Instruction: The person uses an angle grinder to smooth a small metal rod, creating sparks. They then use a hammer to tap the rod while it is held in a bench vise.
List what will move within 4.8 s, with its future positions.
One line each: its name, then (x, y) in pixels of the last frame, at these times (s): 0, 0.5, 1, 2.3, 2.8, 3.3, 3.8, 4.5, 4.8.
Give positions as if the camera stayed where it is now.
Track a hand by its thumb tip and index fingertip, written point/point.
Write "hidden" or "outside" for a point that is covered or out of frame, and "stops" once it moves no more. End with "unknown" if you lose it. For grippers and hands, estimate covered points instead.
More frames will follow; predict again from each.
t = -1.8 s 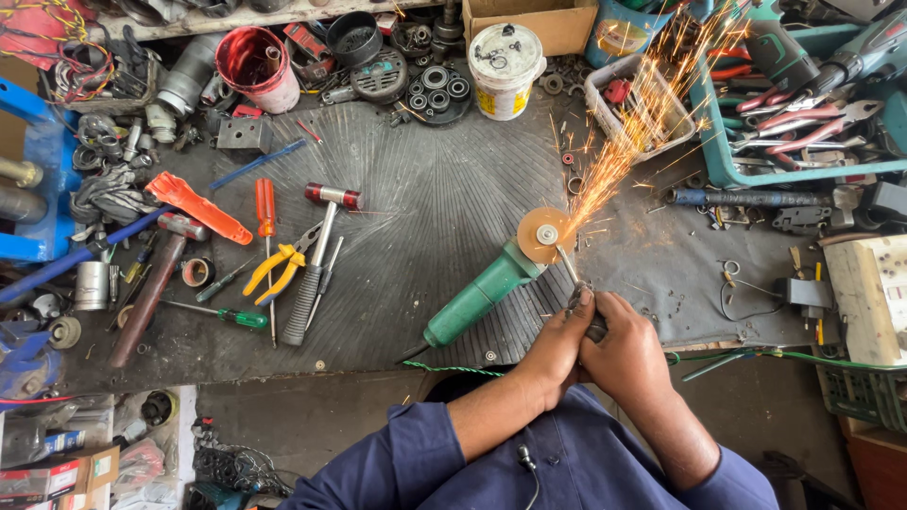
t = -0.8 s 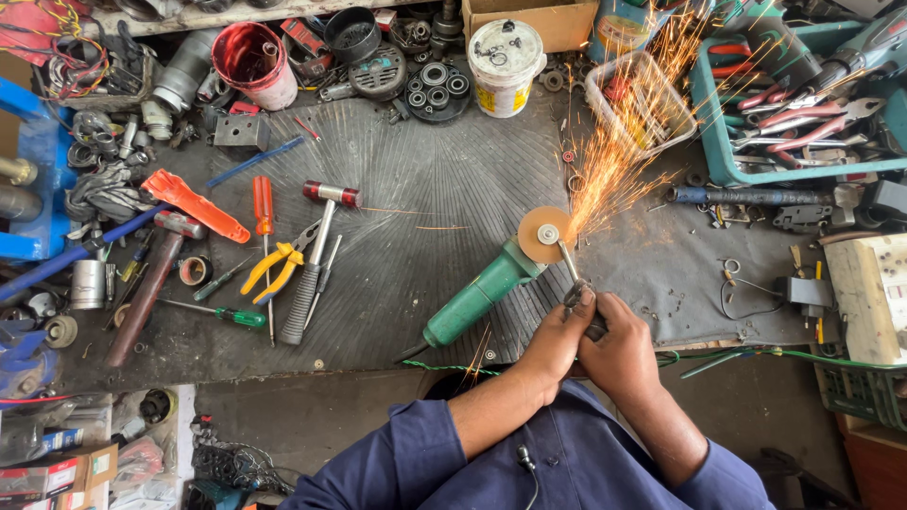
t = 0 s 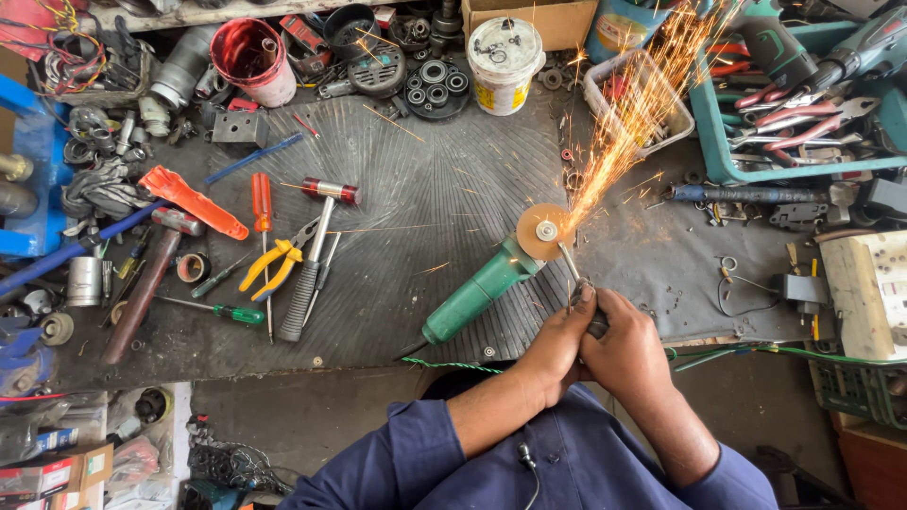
small metal rod: (571, 265) (569, 263) (569, 264) (570, 267) (598, 292) (596, 313) (587, 331) (559, 285) (565, 284)
dirty grey rag: (595, 324) (595, 321) (596, 320) (601, 315) (617, 348) (618, 363) (584, 383) (567, 360) (568, 376)
left hand: (584, 290)/(610, 310) (585, 288)/(610, 309) (587, 290)/(609, 309) (594, 299)/(605, 310) (634, 372)/(615, 312) (628, 390)/(622, 310) (593, 423)/(585, 344) (572, 334)/(560, 327) (578, 321)/(570, 332)
right hand: (585, 317)/(590, 304) (586, 309)/(590, 301) (586, 315)/(588, 295) (592, 317)/(593, 293) (636, 339)/(616, 321) (636, 344)/(602, 325) (608, 359)/(580, 344) (532, 384)/(597, 316) (539, 379)/(573, 349)

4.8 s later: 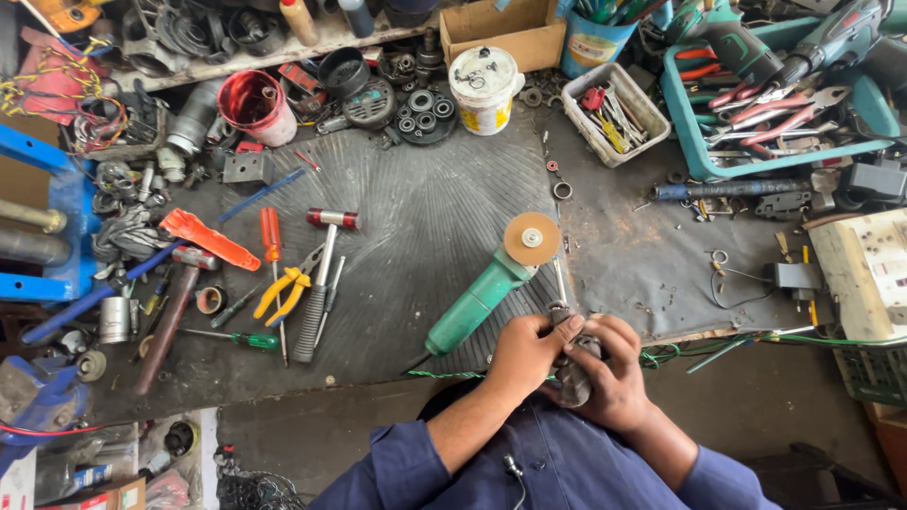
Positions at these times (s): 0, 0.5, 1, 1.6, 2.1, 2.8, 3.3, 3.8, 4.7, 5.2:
small metal rod: (561, 286) (551, 285) (547, 274) (555, 275) stops
dirty grey rag: (571, 375) (569, 365) (571, 348) (579, 348) (585, 348) (580, 335) stops
left hand: (577, 322)/(572, 333) (562, 316)/(563, 332) (557, 305)/(566, 314) (576, 304)/(596, 312) (573, 304)/(597, 305) (620, 355)/(595, 307) stops
right hand: (544, 380)/(573, 348) (550, 355)/(567, 336) (558, 333)/(569, 313) (562, 337)/(574, 320) (567, 331)/(572, 310) (566, 333)/(574, 314) stops

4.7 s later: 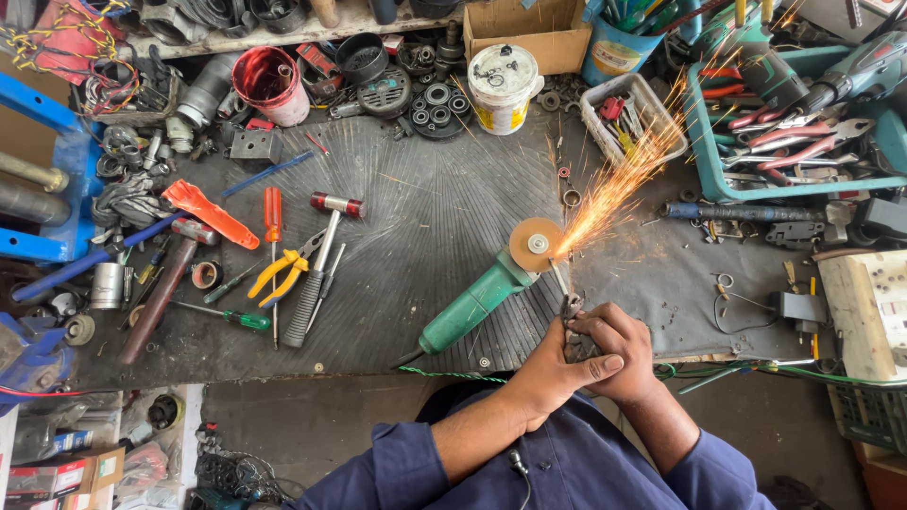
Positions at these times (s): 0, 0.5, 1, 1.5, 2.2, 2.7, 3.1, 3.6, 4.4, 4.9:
left hand: (614, 361)/(597, 315) (613, 363)/(596, 315) (611, 361)/(592, 315) (606, 355)/(591, 317) (604, 350)/(590, 317) (603, 347)/(593, 317) (604, 341)/(595, 314) (605, 336)/(597, 308) (600, 355)/(590, 317) (598, 350)/(589, 314)

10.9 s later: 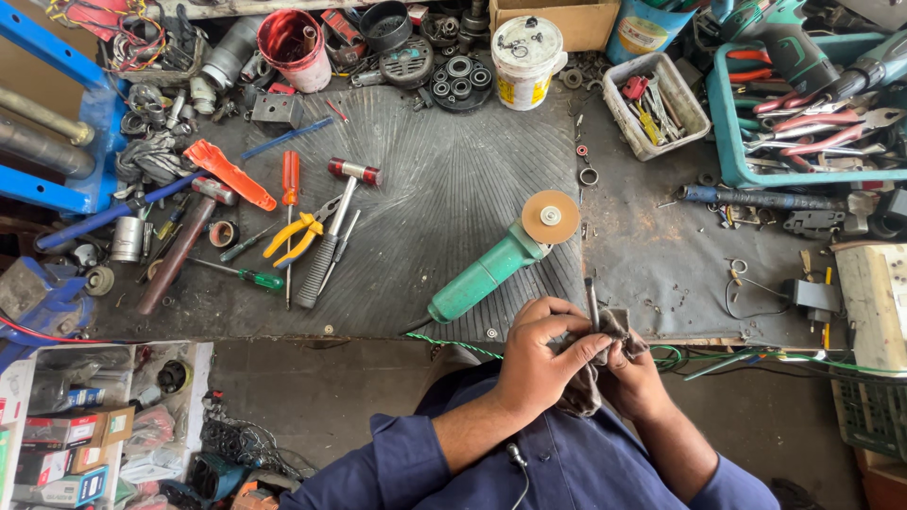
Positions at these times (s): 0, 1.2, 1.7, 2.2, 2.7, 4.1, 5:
small metal rod: (592, 303) (589, 276) (569, 268) (569, 266) (571, 268) (219, 367) (108, 308)
dirty grey rag: (588, 368) (584, 366) (589, 392) hidden hidden (277, 431) (182, 356)
left hand: (607, 341)/(590, 328) (587, 322)/(576, 316) (607, 348)/(597, 312) (608, 405)/(650, 351) (615, 398)/(644, 346) (254, 421)/(264, 390) (143, 339)/(166, 328)
right hand: (617, 346)/(596, 325) (603, 346)/(577, 329) (590, 332)/(580, 309) (574, 361)/(567, 320) (575, 352)/(565, 321) (246, 401)/(245, 410) (527, 243)/(569, 248)

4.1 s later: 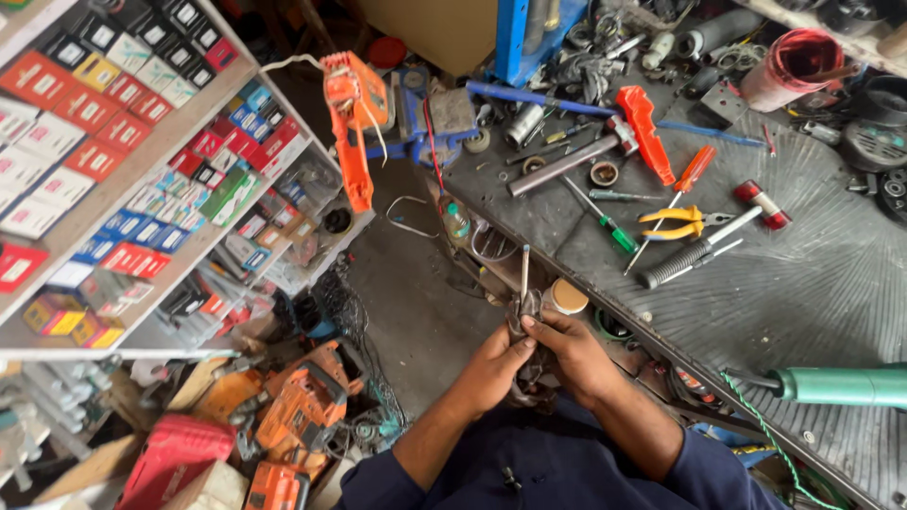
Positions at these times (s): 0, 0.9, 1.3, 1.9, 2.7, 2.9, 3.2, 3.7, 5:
small metal rod: (524, 276) (441, 162) (453, 164) (454, 164) (442, 169) (436, 155) stops
dirty grey rag: (536, 361) (461, 237) (460, 234) (451, 221) (448, 212) (435, 201) (424, 200) stops
steel hammer with dark brown handle: (572, 160) (572, 160) (572, 160) (581, 163) (468, 134) (467, 132) (495, 102) (482, 86) (478, 101)
left hand: (531, 341)/(541, 320) (450, 203)/(460, 206) (454, 199)/(459, 201) (449, 189)/(449, 208) (444, 194)/(432, 206) (430, 183)/(423, 177) (423, 182)/(416, 191) (421, 174)/(412, 178) (408, 184)/(402, 180)
right hand: (529, 319)/(513, 322) (842, 378)/(885, 415) (784, 345)/(826, 364) (564, 181)/(572, 179) (489, 179)/(500, 153) (487, 182)/(498, 154) (515, 155)/(528, 142) (512, 142)/(522, 126) (507, 158)/(523, 152)

